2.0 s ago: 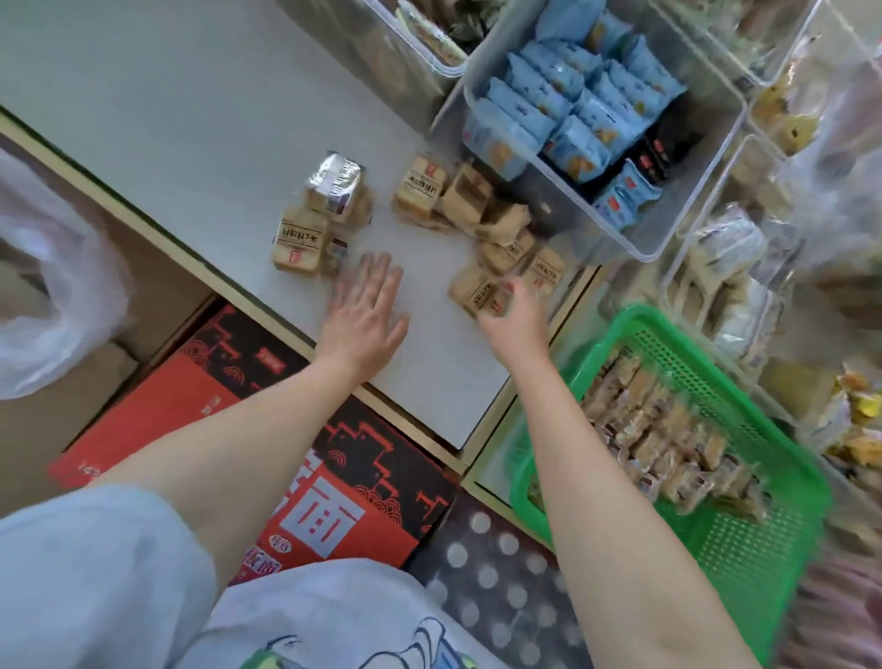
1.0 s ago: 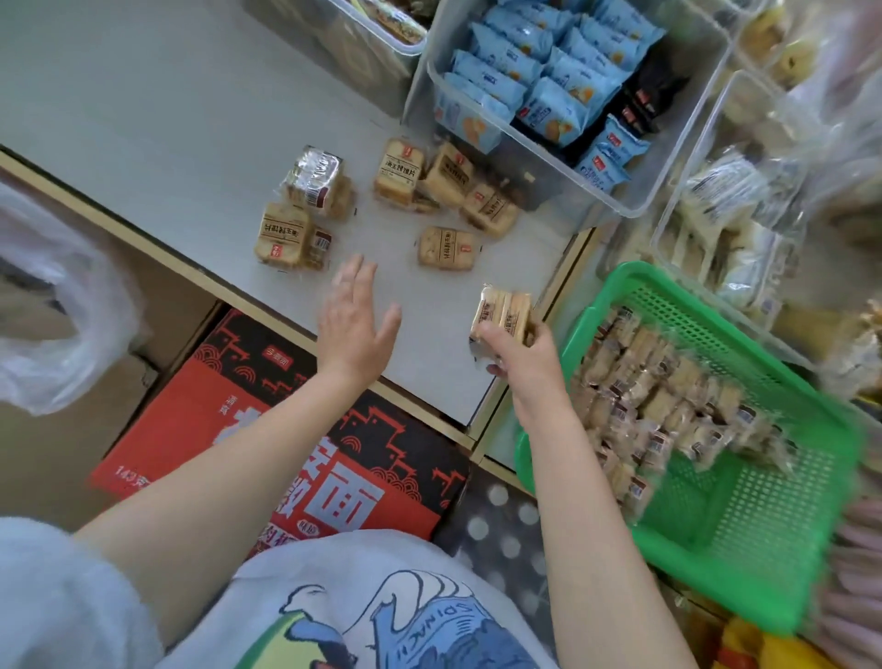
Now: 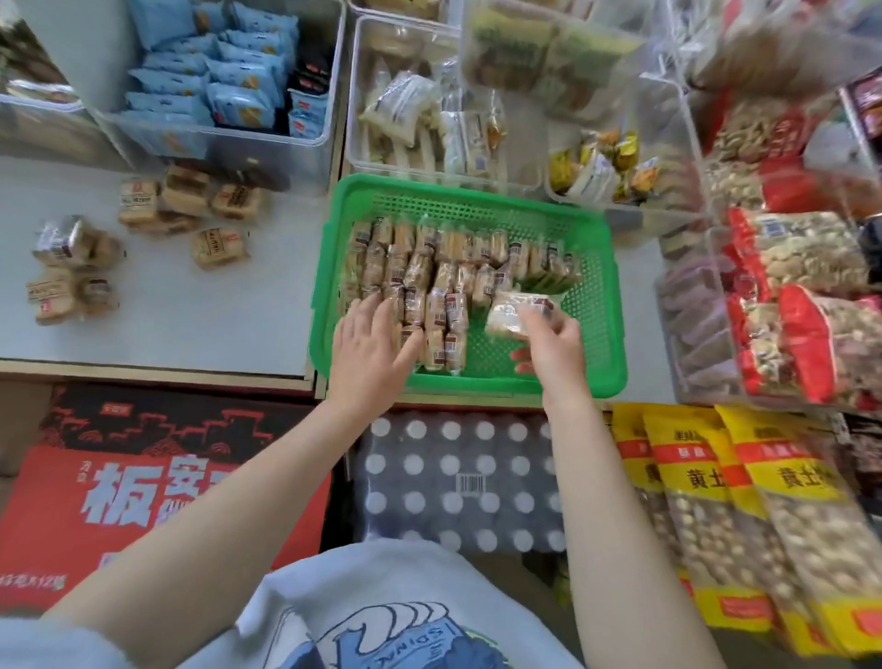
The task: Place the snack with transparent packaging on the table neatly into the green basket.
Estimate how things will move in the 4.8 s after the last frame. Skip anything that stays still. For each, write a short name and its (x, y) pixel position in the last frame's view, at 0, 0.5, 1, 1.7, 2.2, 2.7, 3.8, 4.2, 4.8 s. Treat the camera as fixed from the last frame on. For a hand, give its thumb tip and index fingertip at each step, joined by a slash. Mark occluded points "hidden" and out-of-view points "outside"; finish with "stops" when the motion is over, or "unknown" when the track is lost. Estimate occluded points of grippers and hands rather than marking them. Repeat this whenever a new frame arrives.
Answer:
clear-wrapped biscuit packs: (521, 314) (487, 323) stops
clear-wrapped biscuit packs: (65, 297) (65, 297) (65, 297) (65, 297) (68, 290) (96, 318) (466, 347) (547, 315) (530, 298)
left hand: (416, 330)/(387, 299) (434, 365)/(402, 325) (435, 366)/(404, 324) (111, 374)/(62, 364) (74, 367)/outside (53, 365)/outside (473, 332)/(488, 360) (528, 295)/(517, 322) (489, 318)/(489, 270)
right hand: (519, 305)/(532, 315) (470, 324)/(504, 334) (476, 306)/(505, 312) (169, 311)/(168, 310) (32, 298)/(110, 285) (62, 331)/(126, 298) (487, 340)/(473, 316) (542, 317)/(555, 325) (529, 284)/(555, 299)

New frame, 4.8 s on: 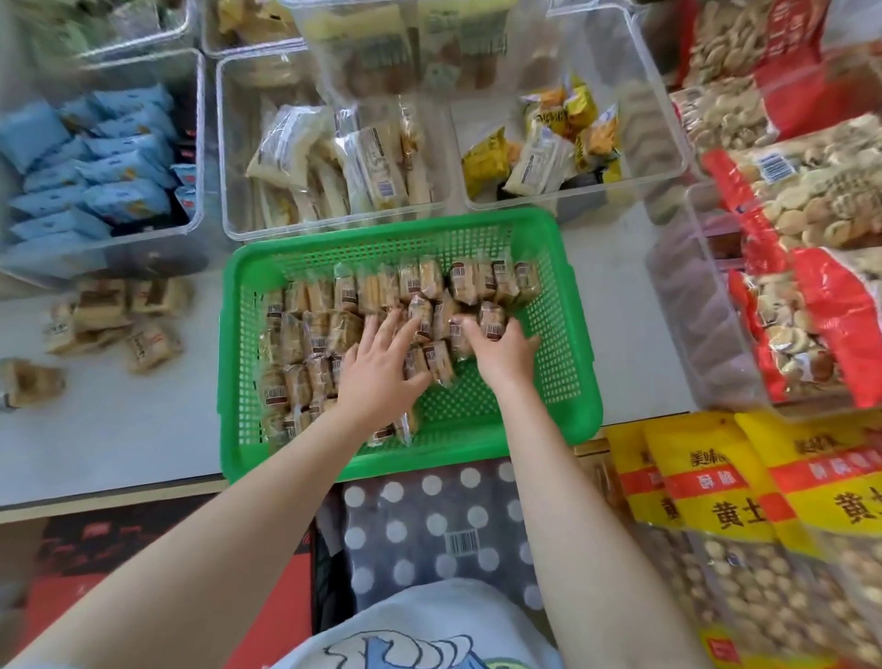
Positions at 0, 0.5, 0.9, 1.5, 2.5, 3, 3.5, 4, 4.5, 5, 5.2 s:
clear-wrapped biscuit packs: (152, 346) (152, 346) (152, 346) (152, 346) (149, 353) (163, 298) (127, 428) (190, 491) (475, 393) (521, 319) (520, 321)
left hand: (427, 369)/(418, 312) (445, 378)/(415, 311) (438, 377)/(413, 313) (373, 410)/(356, 357) (114, 447)/(88, 421) (110, 445)/(94, 422) (61, 443)/(79, 431) (169, 473)/(178, 457) (418, 374)/(407, 358) (448, 390)/(441, 356) (446, 390)/(438, 357)
right hand: (467, 317)/(513, 318) (451, 322)/(493, 318) (457, 312)/(500, 308) (461, 329)/(509, 333) (161, 369)/(153, 331) (159, 321)/(172, 283) (96, 448)/(144, 425) (186, 487)/(199, 460) (456, 422)/(493, 390) (501, 330)/(546, 321) (505, 321)/(541, 325)

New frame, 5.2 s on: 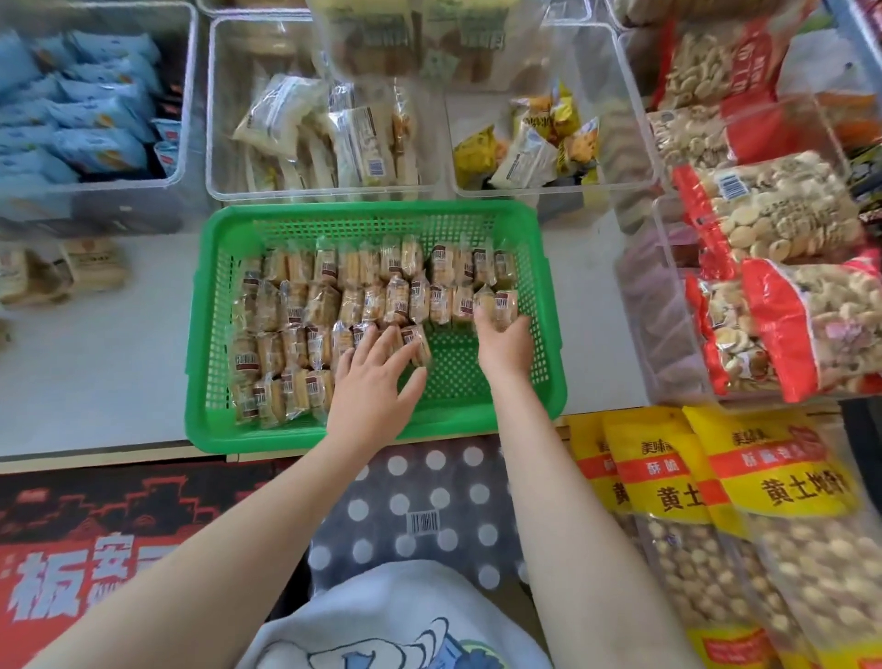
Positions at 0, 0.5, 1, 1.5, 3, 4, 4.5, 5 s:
clear-wrapped biscuit packs: outside outside outside outside outside (20, 373) (56, 469) (406, 419)
left hand: (422, 366)/(415, 335) (421, 366)/(416, 339) (420, 366)/(415, 338) (419, 366)/(416, 339) outside outside (11, 473)/(38, 415) (385, 405)/(405, 406)
right hand: (482, 305)/(516, 315) (488, 277)/(514, 281) (503, 296)/(481, 316) (486, 290)/(469, 323) outside outside outside (386, 409)/(414, 402)

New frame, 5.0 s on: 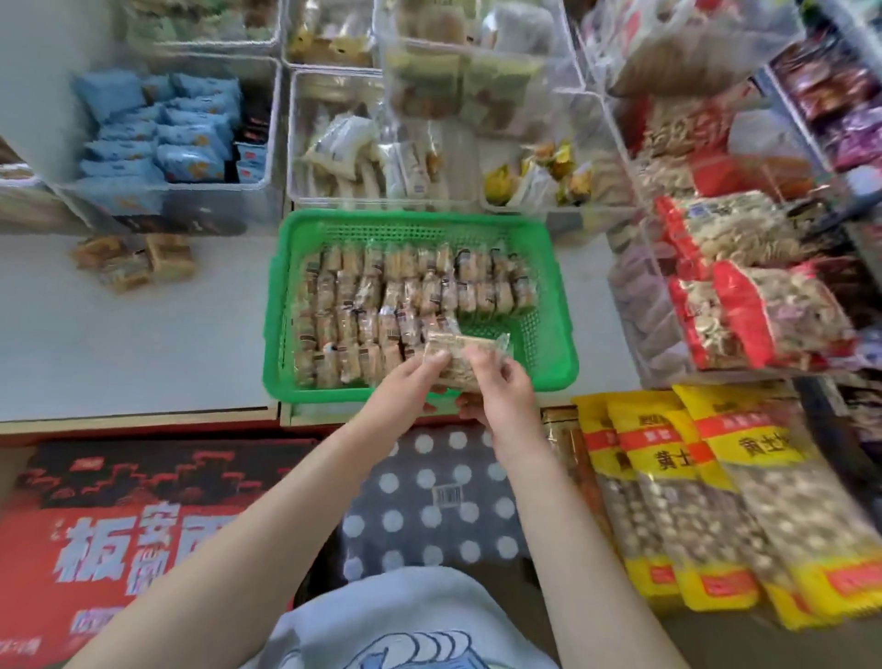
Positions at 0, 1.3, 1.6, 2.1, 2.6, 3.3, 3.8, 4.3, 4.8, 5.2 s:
clear-wrapped biscuit packs: (464, 361) (476, 328) stops
clear-wrapped biscuit packs: (167, 258) (167, 258) (167, 258) (167, 258) (124, 259) (166, 354) (366, 396) (540, 328) (508, 323) (505, 322)
left hand: (451, 345)/(458, 358) (416, 369)/(404, 344) (216, 351)/(222, 350) (112, 365)/(61, 351) (103, 363)/(78, 353) (99, 333)/(141, 332) (362, 384)/(367, 344) (430, 399)/(398, 353) (427, 379)/(380, 335) (427, 381)/(384, 336)
right hand: (459, 340)/(465, 355) (474, 332)/(495, 320) (304, 305)/(302, 314) (171, 279)/(193, 261) (134, 277)/(144, 246) (155, 359)/(160, 372) (393, 362)/(339, 380) (520, 331)/(553, 328) (495, 324)/(524, 323) (483, 329)/(515, 323)

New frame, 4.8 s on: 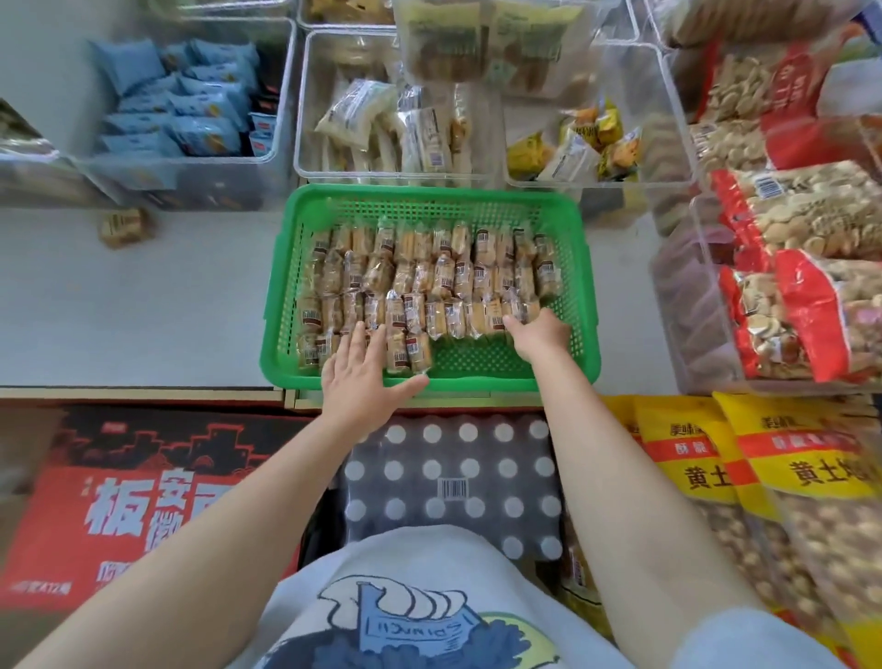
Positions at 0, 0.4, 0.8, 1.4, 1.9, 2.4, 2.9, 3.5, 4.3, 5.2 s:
clear-wrapped biscuit pack: (124, 228) (124, 228) (124, 228) (124, 228) (124, 228) (127, 235) (146, 338) (445, 342) (441, 353) hidden
left hand: (426, 372)/(381, 321) (426, 374)/(384, 322) (426, 374)/(387, 325) (220, 347)/(219, 331) (120, 347)/(97, 332) (118, 349)/(114, 341) (95, 323)/(118, 330) (350, 371)/(332, 340) (364, 375)/(359, 350) outside
right hand: (508, 314)/(543, 314) (495, 319)/(534, 313) (499, 320)/(542, 313) (314, 288)/(307, 286) (155, 257)/(155, 245) (131, 250)/(129, 216) (150, 330)/(145, 333) (448, 332)/(456, 342) (434, 341)/(459, 366) outside

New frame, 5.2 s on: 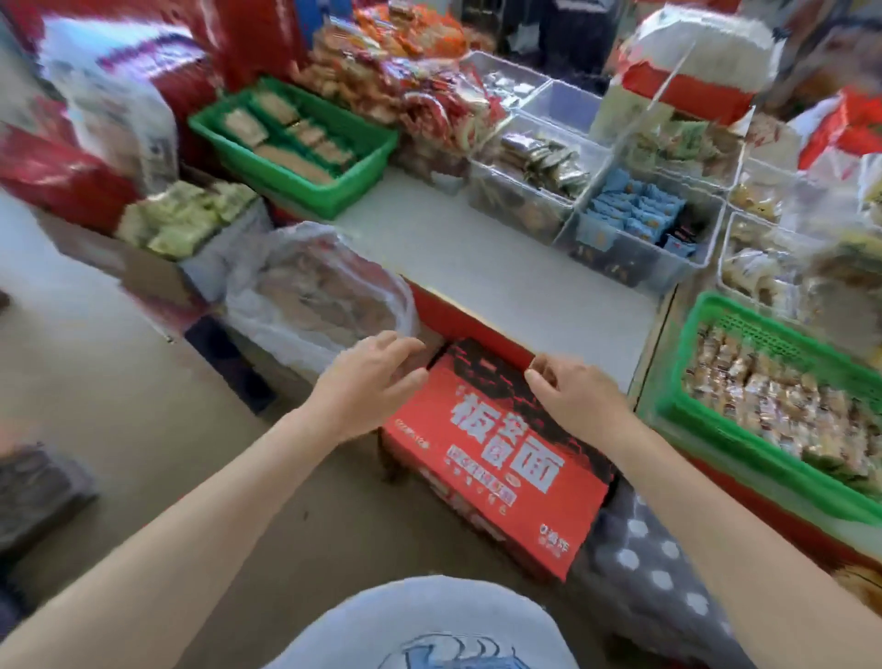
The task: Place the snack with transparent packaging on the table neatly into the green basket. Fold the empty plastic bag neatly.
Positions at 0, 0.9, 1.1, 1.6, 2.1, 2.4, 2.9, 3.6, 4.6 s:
translucent white plastic bag: (320, 301) (318, 308) (317, 281) (322, 275) (404, 288) (442, 303) (451, 272) (414, 229) (383, 199)
left hand: (429, 368)/(421, 344) (294, 269)/(298, 264) (307, 234)/(314, 216) (360, 172)/(365, 180) (446, 202)/(459, 182) (490, 182)/(477, 193) (489, 176)/(526, 127) (408, 86)/(405, 93) (411, 5)/(410, 26)
right hand: (530, 369)/(531, 378) (371, 292)/(380, 300) (344, 254)/(357, 258) (388, 200)/(395, 206) (466, 168)/(465, 166) (478, 198)/(502, 194) (491, 157)/(494, 159) (478, 142)/(478, 147) (402, 59)/(415, 52)

